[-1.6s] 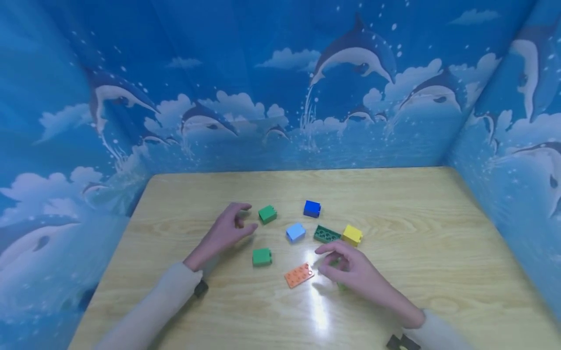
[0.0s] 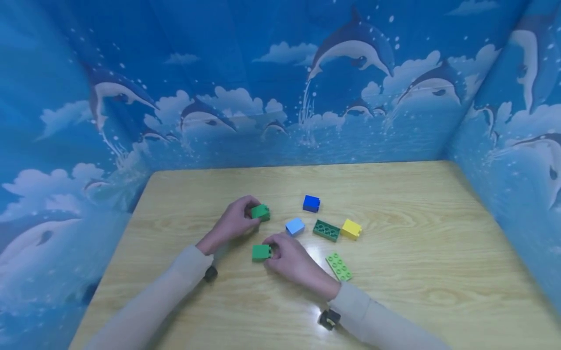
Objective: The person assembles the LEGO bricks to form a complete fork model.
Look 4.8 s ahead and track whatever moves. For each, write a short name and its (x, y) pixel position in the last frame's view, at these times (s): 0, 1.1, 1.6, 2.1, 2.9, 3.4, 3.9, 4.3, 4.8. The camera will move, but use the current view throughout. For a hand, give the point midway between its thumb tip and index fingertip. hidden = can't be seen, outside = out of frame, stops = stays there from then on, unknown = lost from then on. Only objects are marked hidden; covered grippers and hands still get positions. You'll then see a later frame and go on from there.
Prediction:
green square brick: (260, 212) (248, 225) (246, 227) stops
green square brick: (261, 253) (262, 237) (258, 222) (249, 220) stops
left hand: (260, 213) (247, 227) (246, 225) (246, 226) (245, 228) (245, 227) (243, 229) (233, 236) (253, 256)
right hand: (264, 254) (263, 235) (256, 222) (250, 220) (244, 219) (242, 219) (246, 216) (260, 223) (287, 237)

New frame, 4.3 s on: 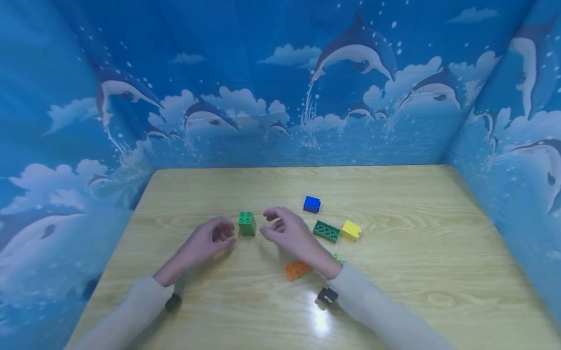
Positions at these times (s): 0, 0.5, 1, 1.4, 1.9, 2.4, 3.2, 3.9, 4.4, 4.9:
lime green flat plate: (337, 259) (337, 259) (337, 259) (337, 259) (338, 265) (336, 265) (328, 268) stops
left hand: (234, 235) (253, 255) (274, 266) (283, 273) (291, 274) (290, 272) stops
right hand: (261, 222) (287, 236) (322, 257) (339, 268) (341, 273) (341, 269) (335, 267) (333, 267) (336, 262) (359, 232)

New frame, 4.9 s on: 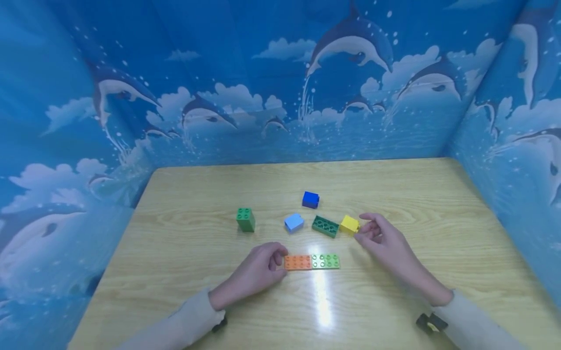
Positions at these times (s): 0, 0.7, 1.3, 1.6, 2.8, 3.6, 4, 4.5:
yellow square brick: (350, 226) (350, 225) (355, 226) (356, 229) (342, 251) (337, 257) stops
right hand: (357, 226) (352, 228) (358, 229) (359, 230) (344, 252) (339, 259) (336, 259) (334, 259)

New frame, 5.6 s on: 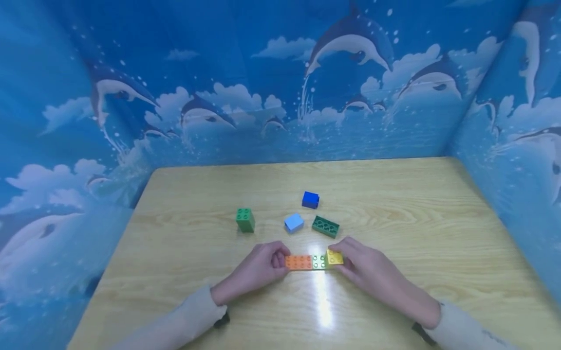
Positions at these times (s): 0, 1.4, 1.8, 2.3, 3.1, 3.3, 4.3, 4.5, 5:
dark blue square brick: (310, 199) (310, 199) (310, 199) (310, 199) (316, 200) (318, 200) (315, 218) (316, 225) (316, 240)
right hand: (332, 258) (323, 208) (317, 201) (314, 201) (320, 201) (320, 200) (317, 215) (317, 223) (317, 239)

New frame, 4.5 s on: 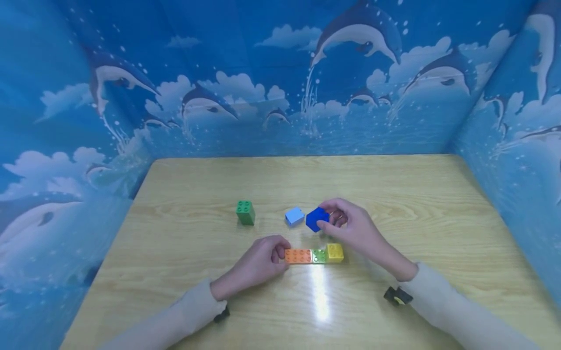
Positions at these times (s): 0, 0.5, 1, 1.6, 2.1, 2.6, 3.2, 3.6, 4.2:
dark blue square brick: (317, 219) (317, 234) (315, 247) (316, 252) stops
left hand: (288, 259) (288, 259) (288, 259) (288, 259) (288, 260) (289, 259) (288, 259) (288, 259) (285, 225)
right hand: (318, 217) (318, 233) (314, 247) (314, 253) stops

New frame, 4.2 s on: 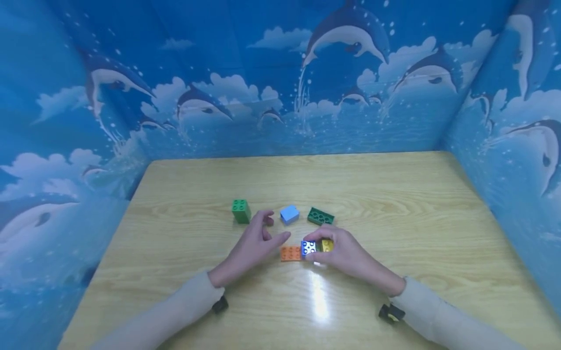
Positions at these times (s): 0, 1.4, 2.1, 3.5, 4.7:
light blue square brick: (289, 214) (289, 213) (288, 215) (288, 237) (287, 248)
left hand: (280, 222) (293, 214) (292, 215) (287, 236) (289, 245)

